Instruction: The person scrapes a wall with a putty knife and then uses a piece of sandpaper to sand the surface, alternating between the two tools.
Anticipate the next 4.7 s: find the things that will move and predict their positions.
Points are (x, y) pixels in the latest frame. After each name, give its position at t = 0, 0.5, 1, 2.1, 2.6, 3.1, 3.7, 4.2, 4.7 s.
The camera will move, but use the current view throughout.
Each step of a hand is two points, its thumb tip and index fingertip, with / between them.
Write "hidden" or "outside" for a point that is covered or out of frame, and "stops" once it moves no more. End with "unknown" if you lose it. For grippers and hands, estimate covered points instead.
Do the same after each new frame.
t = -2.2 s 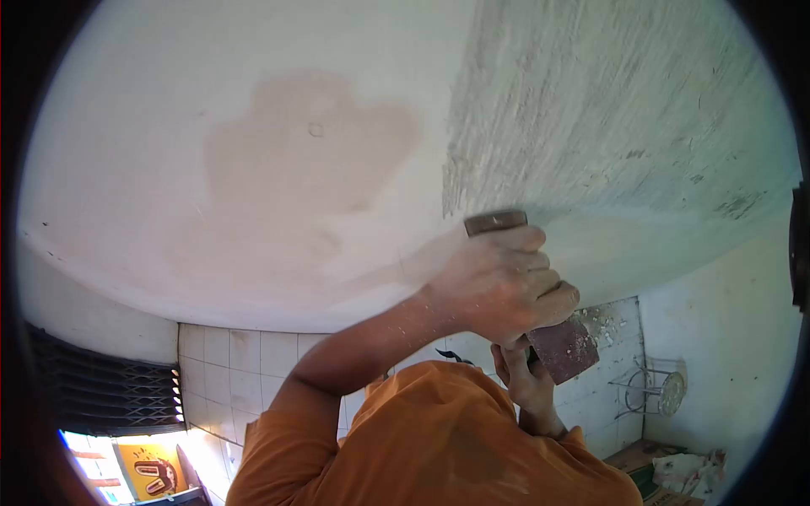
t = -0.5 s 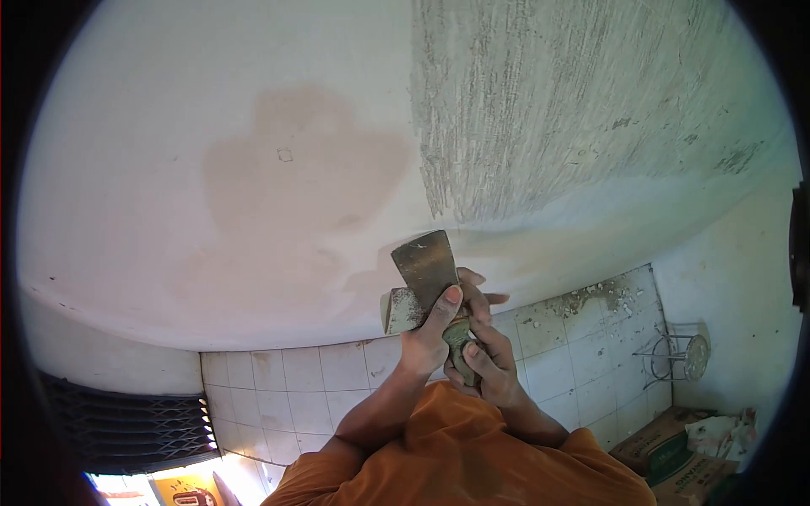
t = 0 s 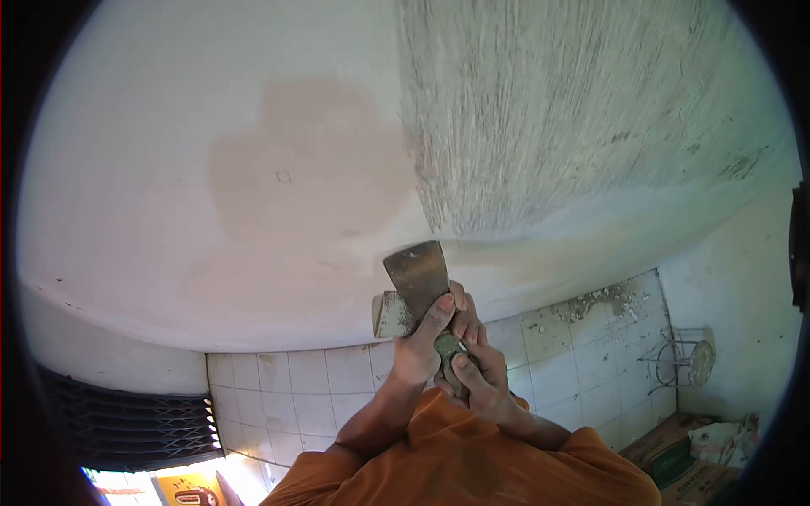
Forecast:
putty knife: (424, 286) (427, 281) (428, 280) (436, 274) (438, 276) (442, 285) (443, 279) (439, 259) (445, 254)
folded brown sandpaper: (392, 315) (393, 310) (394, 308) (401, 304) (402, 301) (410, 311) (408, 303) (400, 296) (403, 291)
left hand: (446, 293)/(462, 305) (450, 291)/(464, 303) (448, 295)/(464, 302) (464, 286)/(476, 296) (463, 284)/(478, 293) (467, 292)/(479, 298) (460, 284)/(482, 288) (445, 262)/(474, 260) (451, 261)/(481, 262)
right hand: (460, 355)/(437, 358) (461, 354)/(442, 362) (464, 351)/(444, 360) (476, 352)/(452, 349) (473, 348)/(452, 350) (481, 350)/(461, 362) (481, 343)/(460, 345) (481, 341)/(456, 331) (488, 344)/(466, 340)

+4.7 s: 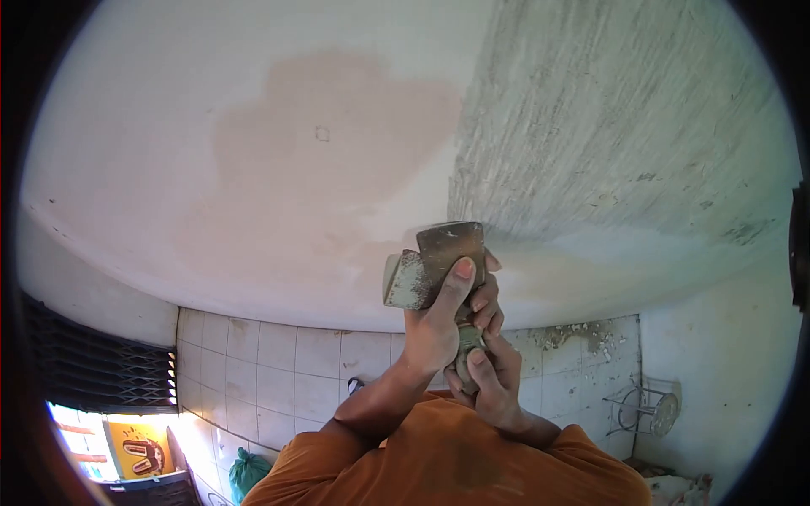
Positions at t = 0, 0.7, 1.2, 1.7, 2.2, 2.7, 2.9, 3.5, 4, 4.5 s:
putty knife: (453, 253) (441, 259) (439, 261) (478, 299) (497, 247) (489, 247) (492, 244) (490, 244) (502, 242) (496, 240)
folded brown sandpaper: (406, 281) (400, 289) (402, 296) (374, 390) (501, 396) (532, 379) (550, 375) (549, 369) (547, 370) (541, 378)
left hand: (461, 260)/(487, 268) (452, 257)/(477, 270) (453, 267)/(474, 271) (423, 391)/(424, 310) (520, 346)/(536, 339) (528, 332)/(525, 324) (526, 330)/(523, 322) (526, 321)/(520, 313) (535, 328)/(524, 317) (545, 346)/(538, 321)
right hand: (477, 351)/(453, 343) (474, 354)/(445, 348) (466, 354)/(451, 329) (497, 343)/(480, 301) (466, 365)/(467, 355) (461, 366)/(456, 380) (465, 369)/(464, 376) (471, 357)/(470, 373) (478, 364)/(476, 372) (475, 385)/(481, 377)

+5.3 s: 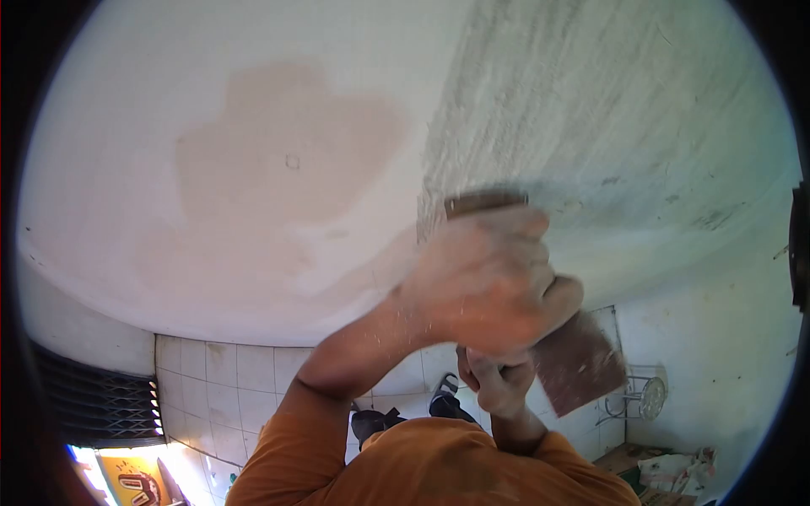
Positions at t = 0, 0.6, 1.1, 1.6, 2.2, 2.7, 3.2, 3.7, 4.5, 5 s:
putty knife: (486, 204) (416, 384) (393, 402) (433, 386) (442, 233) (456, 227) (477, 195) (490, 166) (484, 173) (546, 67)
folded brown sandpaper: (576, 362) (381, 402) (318, 443) (352, 446) (494, 384) (512, 390) (567, 394) (607, 384) (600, 374) (710, 373)
left hand: (526, 319)/(519, 305) (406, 393)/(414, 392) (350, 444)/(351, 444) (379, 440)/(381, 432) (507, 338)/(525, 316) (526, 329)/(522, 310) (535, 328)/(537, 309) (556, 307)/(555, 286) (520, 316)/(542, 288) (588, 293)/(629, 249)
right hand: (472, 357)/(470, 365) (425, 412)/(415, 409) (392, 430)/(385, 417) (431, 438)/(429, 394) (444, 358)/(433, 342) (459, 366)/(447, 357) (473, 372)/(460, 380) (492, 357)/(476, 362) (493, 367)/(470, 333) (537, 366)/(491, 331)

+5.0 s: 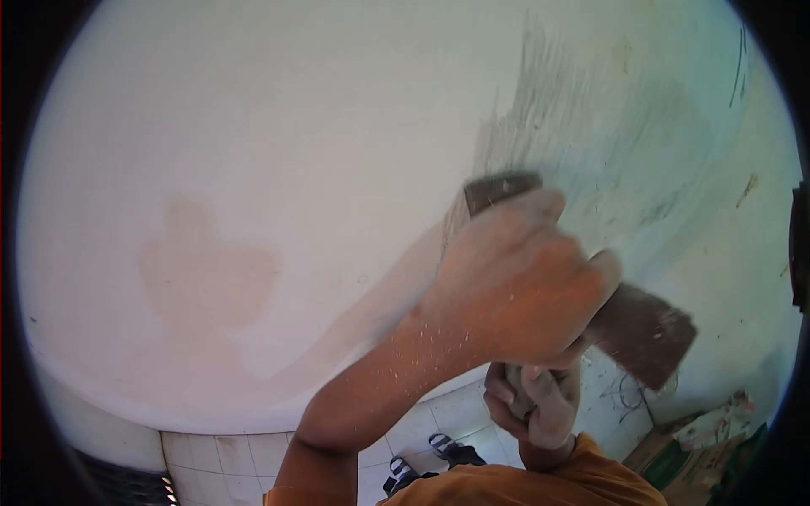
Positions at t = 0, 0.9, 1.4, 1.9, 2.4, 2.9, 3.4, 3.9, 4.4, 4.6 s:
putty knife: (501, 190) (503, 138) (507, 152) (488, 201) (495, 162) (516, 106) (499, 174) (489, 196) (495, 149) (480, 216)
folded brown sandpaper: (638, 331) (666, 294) (657, 299) (625, 314) (659, 306) (700, 271) (646, 308) (636, 327) (670, 301) (617, 333)
left hand: (550, 314)/(564, 287) (556, 294)/(582, 256) (557, 294)/(578, 263) (542, 315)/(558, 280) (574, 299)/(565, 264) (596, 279)/(587, 237) (557, 310)/(557, 287) (547, 311)/(557, 283) (570, 291)/(580, 253) (541, 319)/(554, 285)
right hand: (533, 363)/(500, 354) (560, 339)/(520, 337) (561, 344)/(520, 335) (543, 354)/(512, 344) (548, 355)/(512, 342) (585, 329)/(537, 311) (559, 339)/(513, 343) (528, 364)/(508, 363) (554, 345)/(520, 342) (533, 366)/(505, 360)

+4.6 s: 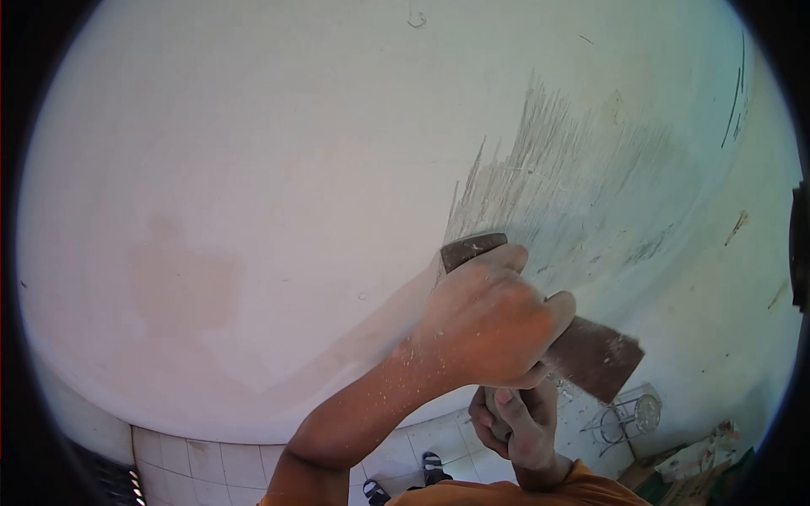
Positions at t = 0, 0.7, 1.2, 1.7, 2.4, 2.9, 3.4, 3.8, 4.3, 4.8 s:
putty knife: (473, 248) (499, 178) (484, 234) (501, 172) (464, 446) (468, 434) (507, 411) (512, 413) (520, 402) (525, 399)
folded brown sandpaper: (592, 357) (657, 319) (601, 345) (650, 317) (465, 426) (474, 354) (481, 250) (465, 232) (436, 231) (485, 226)
left hand: (523, 343)/(536, 312) (551, 314)/(560, 284) (542, 340)/(544, 305) (555, 307)/(557, 281) (465, 420)/(480, 405) (484, 372)/(457, 330) (489, 270)/(488, 236) (478, 262)/(466, 224) (460, 271)/(436, 226) (506, 253)/(493, 236)
right hand: (514, 384)/(488, 378) (532, 372)/(496, 386) (515, 372)/(485, 372) (538, 362)/(498, 356) (455, 456)/(454, 438) (492, 443)/(474, 431) (534, 413)/(514, 408) (539, 411)/(517, 410) (546, 404)/(523, 399) (549, 399)/(528, 396)

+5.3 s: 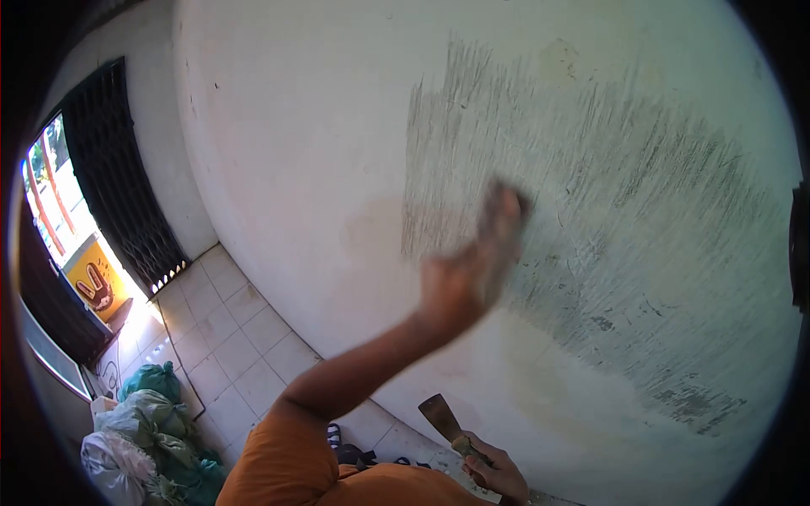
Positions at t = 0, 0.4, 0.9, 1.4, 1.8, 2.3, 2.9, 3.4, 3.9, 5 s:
putty knife: (453, 433) (452, 431) (531, 423) (662, 399) (686, 390) (683, 345) (686, 364) (672, 360) (671, 351) (310, 392)
folded brown sandpaper: (505, 210) (437, 258) (423, 241) (431, 124) (441, 161) (435, 232) (442, 217) (446, 177) (464, 277) (251, 357)
left hand: (483, 235)/(491, 194) (445, 279)/(439, 244) (432, 257)/(428, 223) (445, 177)/(437, 132) (444, 220)/(438, 176) (449, 252)/(446, 215) (448, 237)/(450, 198) (439, 227)/(450, 193) (482, 305)/(466, 279) (233, 337)/(259, 357)
right hand: (466, 458)/(463, 434) (467, 454)/(464, 430) (534, 467)/(527, 434) (631, 452)/(650, 407) (654, 445)/(672, 402) (665, 402)/(664, 365) (667, 417)/(650, 392) (662, 411)/(643, 392) (661, 399)/(653, 369) (309, 406)/(313, 388)

